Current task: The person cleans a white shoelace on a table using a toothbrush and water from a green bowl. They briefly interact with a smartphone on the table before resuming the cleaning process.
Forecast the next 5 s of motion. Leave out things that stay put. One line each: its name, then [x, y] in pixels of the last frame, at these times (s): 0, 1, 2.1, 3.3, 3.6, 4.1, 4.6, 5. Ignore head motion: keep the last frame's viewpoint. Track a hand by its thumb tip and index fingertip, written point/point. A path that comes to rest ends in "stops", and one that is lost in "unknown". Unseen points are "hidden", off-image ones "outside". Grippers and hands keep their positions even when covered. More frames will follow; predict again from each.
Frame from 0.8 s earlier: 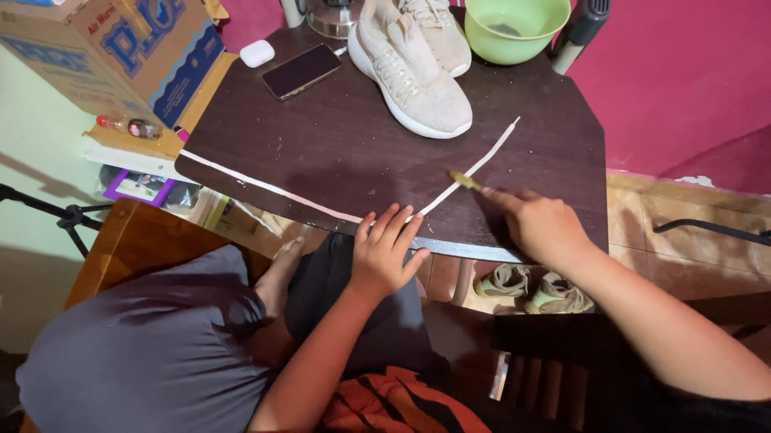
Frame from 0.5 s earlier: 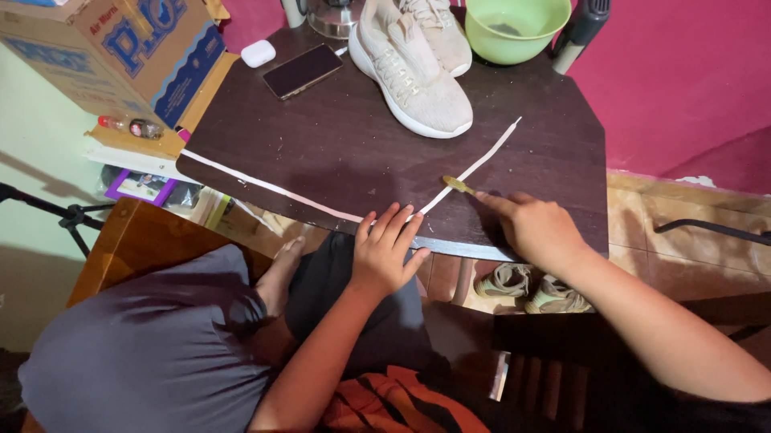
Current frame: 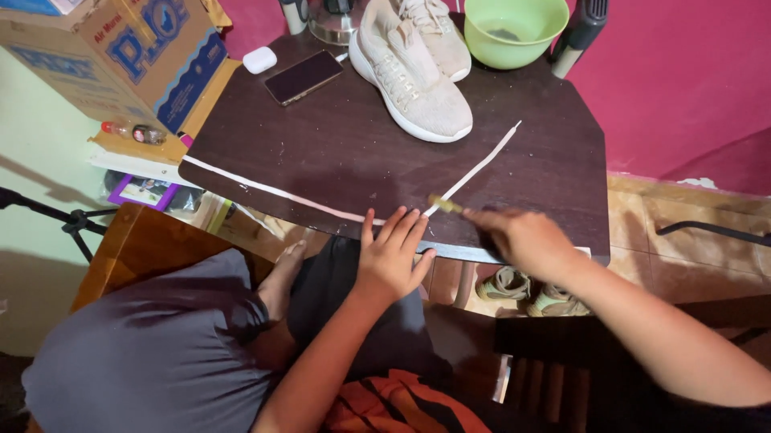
yellow-green toothbrush: [457, 209] [477, 179] [469, 193] [477, 192] [455, 211] [477, 185] [495, 164] [497, 165]
right hand: [493, 229]/[469, 215] [514, 212]/[488, 191] [506, 217]/[479, 202] [510, 215]/[484, 199] [494, 227]/[467, 214] [511, 210]/[482, 192] [527, 199]/[504, 180] [526, 194]/[511, 184]

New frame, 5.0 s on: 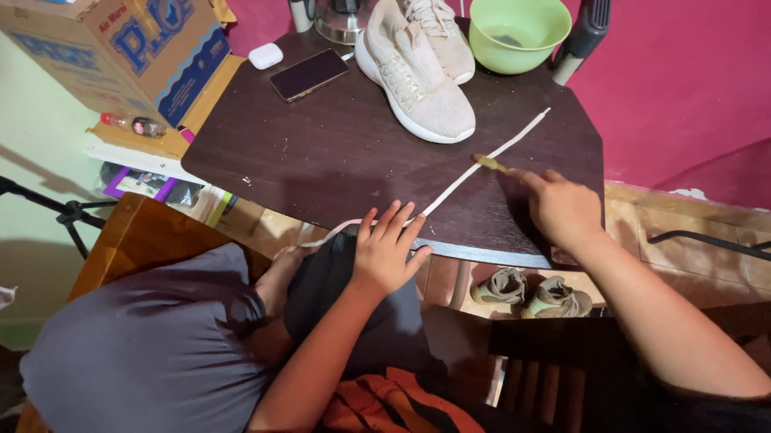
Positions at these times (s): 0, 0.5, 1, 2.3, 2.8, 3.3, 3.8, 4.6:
yellow-green toothbrush: [498, 167] [468, 191] [454, 213] [468, 199] [481, 192] [494, 177] [458, 214] [455, 214]
right hand: [525, 196]/[511, 187] [507, 215]/[483, 200] [495, 224]/[474, 214] [501, 224]/[487, 211] [515, 221]/[508, 206] [525, 211]/[515, 196] [495, 228]/[480, 215] [497, 226]/[476, 213]

